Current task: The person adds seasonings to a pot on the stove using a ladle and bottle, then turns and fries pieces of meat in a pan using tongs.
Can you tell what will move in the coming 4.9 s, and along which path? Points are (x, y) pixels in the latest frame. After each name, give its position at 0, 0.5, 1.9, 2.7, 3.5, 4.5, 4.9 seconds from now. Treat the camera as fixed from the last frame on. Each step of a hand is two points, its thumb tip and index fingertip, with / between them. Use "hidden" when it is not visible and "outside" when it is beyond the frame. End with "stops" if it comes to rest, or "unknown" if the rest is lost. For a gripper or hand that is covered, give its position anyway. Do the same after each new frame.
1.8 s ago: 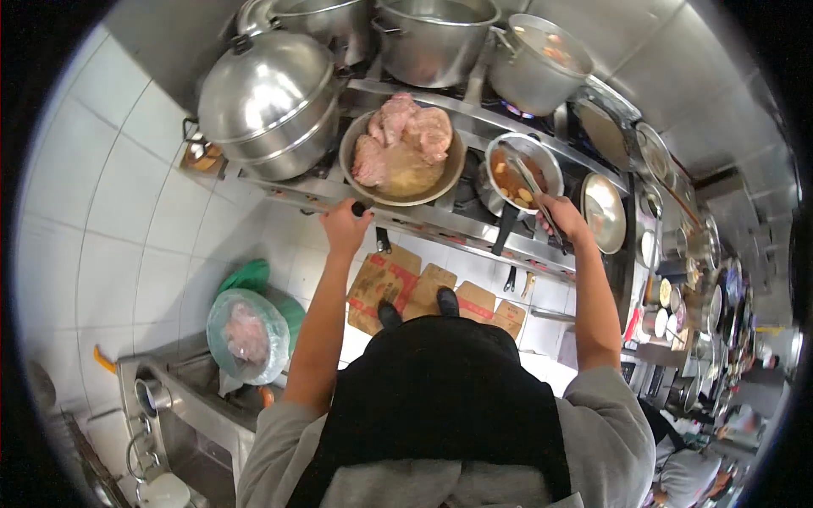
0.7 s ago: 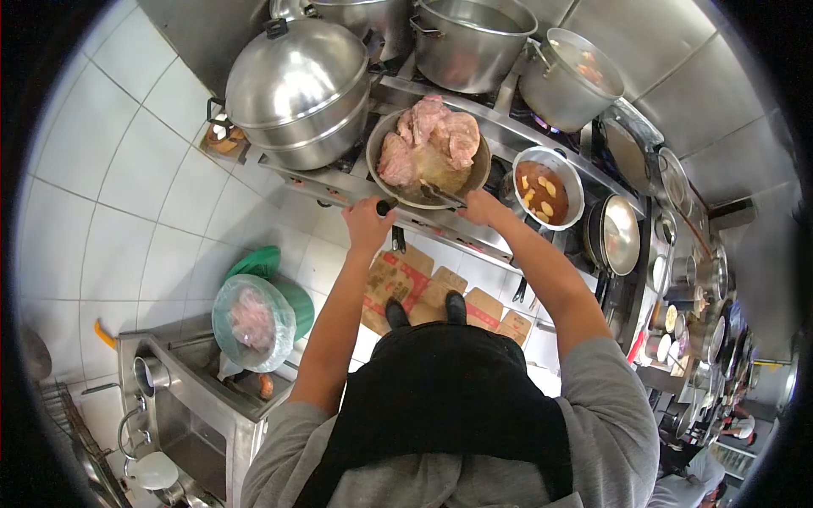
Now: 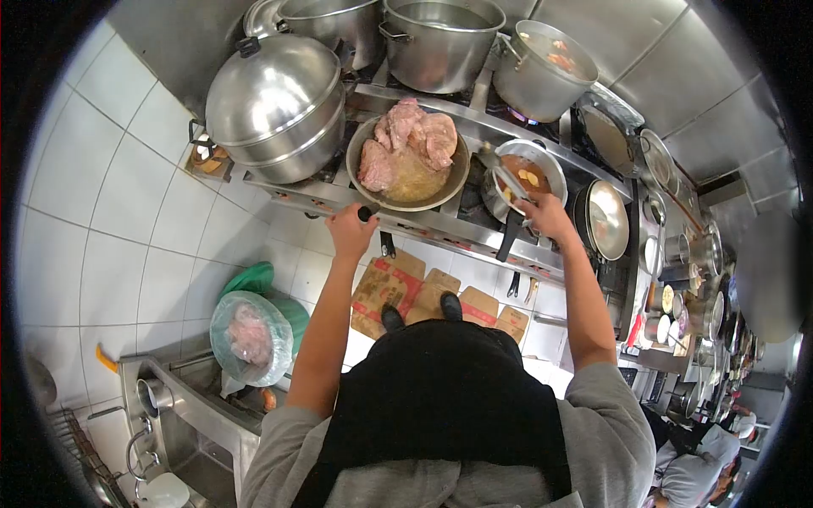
metal tongs: (509, 182) (536, 198) (446, 206) (534, 200) (495, 203) (439, 191) (443, 194)
right hand: (519, 202)/(528, 210) (540, 218)/(551, 222) (451, 215)/(461, 222) (536, 221)/(543, 229) (505, 213)/(507, 229) (436, 189)/(443, 205) (446, 202)/(452, 218)

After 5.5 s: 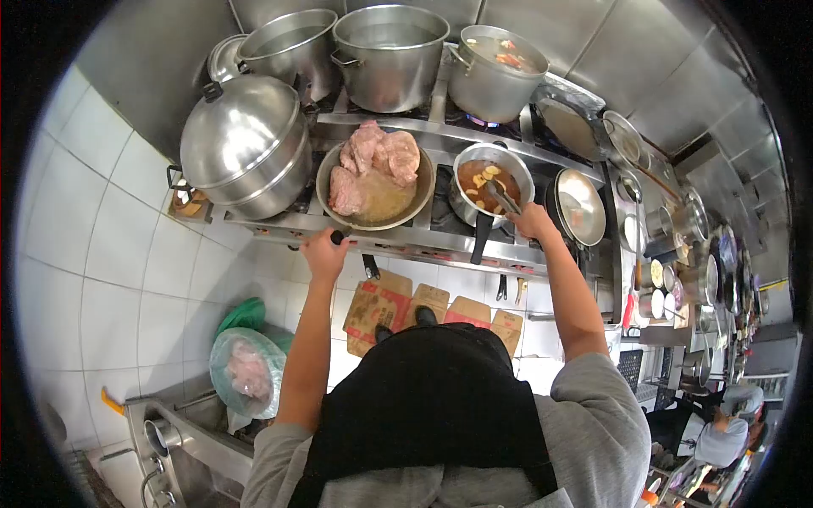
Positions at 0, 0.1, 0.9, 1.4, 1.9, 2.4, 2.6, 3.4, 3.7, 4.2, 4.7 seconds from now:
metal tongs: (506, 202) (505, 201) (392, 200) (383, 188) (376, 190) (398, 212) (402, 205) (387, 217) (395, 221) (416, 215) (496, 199)
right hand: (507, 214)/(525, 222) (507, 212)/(525, 221) (402, 216)/(418, 212) (383, 204)/(398, 197) (378, 205)/(390, 198) (411, 228)/(424, 224) (412, 223)/(428, 223) (396, 229)/(417, 229) (404, 231)/(418, 231) (423, 213)/(422, 227) (501, 218)/(514, 221)

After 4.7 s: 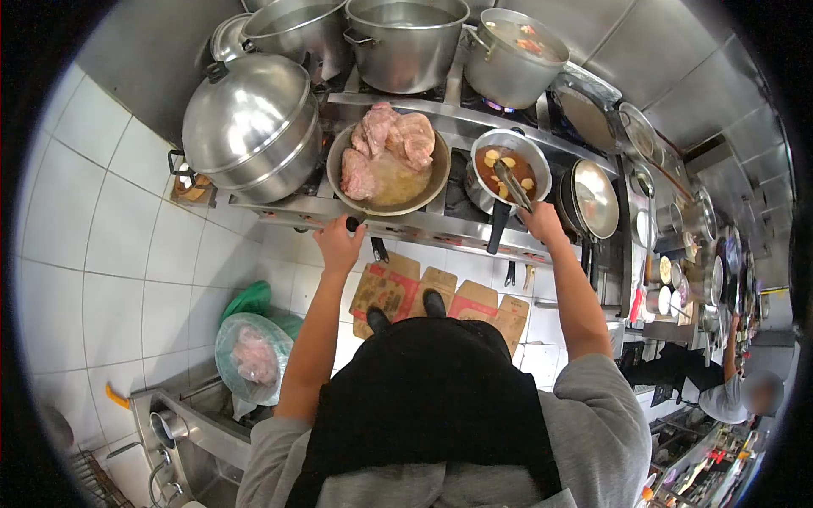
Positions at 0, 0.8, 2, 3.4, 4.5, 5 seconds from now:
metal tongs: (514, 188) (431, 191) (422, 199) (507, 182) (409, 184) (424, 196)
right hand: (519, 208)/(531, 211) (441, 207)/(460, 202) (432, 211)/(448, 206) (513, 205)/(519, 217) (403, 178)/(411, 188) (435, 219)/(448, 218)

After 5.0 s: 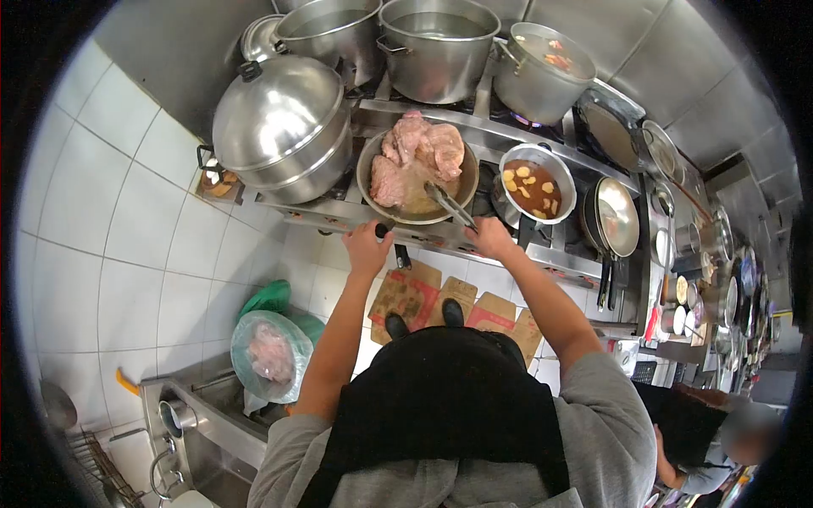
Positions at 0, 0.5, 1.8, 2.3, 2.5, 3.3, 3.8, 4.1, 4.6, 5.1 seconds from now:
metal tongs: (452, 207) (518, 197) (448, 195) (433, 168) (435, 136) (419, 162) (437, 189) (449, 198) (455, 207) (456, 203)
meat piece with dark pink end: (409, 136) (409, 136) (409, 136) (409, 136) (407, 136) (401, 144) (409, 161) (416, 173) (424, 187) (423, 188)
right hand: (463, 230)/(475, 230) (522, 216)/(524, 226) (439, 187)/(441, 199) (439, 172)/(446, 189) (433, 136)/(447, 154) (424, 182)/(438, 173) (450, 214)/(462, 200) (464, 222)/(472, 205) (476, 220)/(480, 218) (481, 219)/(485, 217)

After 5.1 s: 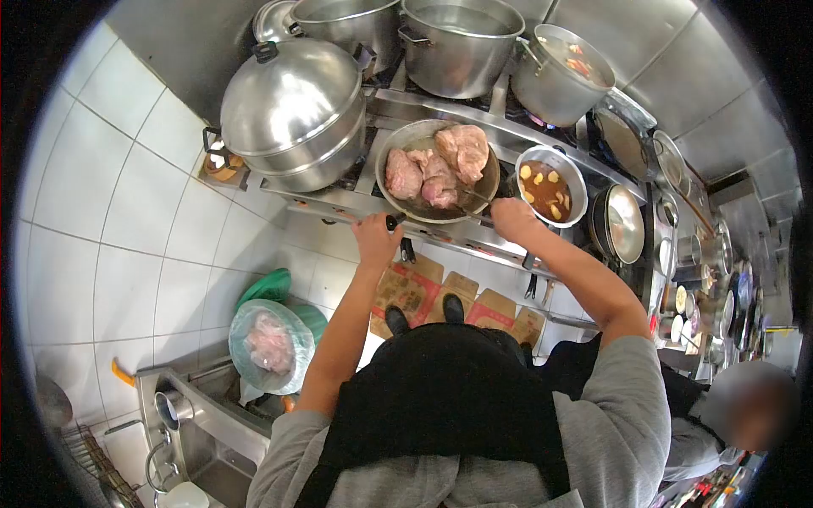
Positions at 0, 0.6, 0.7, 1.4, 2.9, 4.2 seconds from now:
metal tongs: (473, 202) (447, 194) (440, 187) (501, 196) (490, 168) (459, 141)
broad browned meat piece: (465, 150) (465, 150) (465, 150) (465, 150) (454, 141) (434, 135)
right hand: (497, 219)/(501, 217) (442, 204)/(461, 206) (437, 198)/(453, 202) (501, 196)/(502, 216) (482, 162)/(494, 183) (471, 153)/(494, 157)

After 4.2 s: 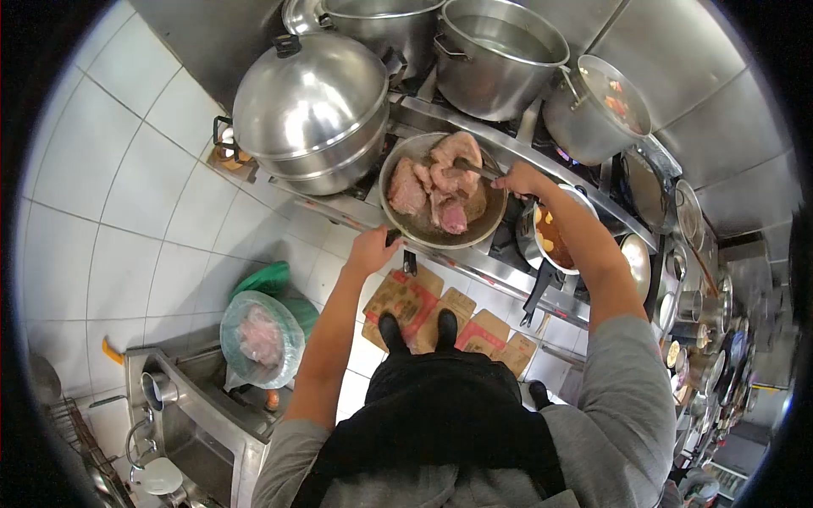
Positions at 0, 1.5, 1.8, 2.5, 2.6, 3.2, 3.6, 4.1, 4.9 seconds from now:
metal tongs: (481, 170) (491, 158) (499, 169) (469, 190) (467, 190) (488, 218) (499, 225) (501, 229) (477, 200)
broad browned meat piece: (456, 161) (458, 162) (460, 177) (458, 181) (458, 181) (457, 190) stops
right hand: (492, 185)/(514, 192) (505, 180)/(517, 166) (521, 189)/(522, 167) (468, 216)/(473, 210) (465, 215)/(471, 211) (503, 234)/(512, 229) (504, 252)/(523, 246) (511, 217)/(497, 242) (473, 178)/(466, 200)

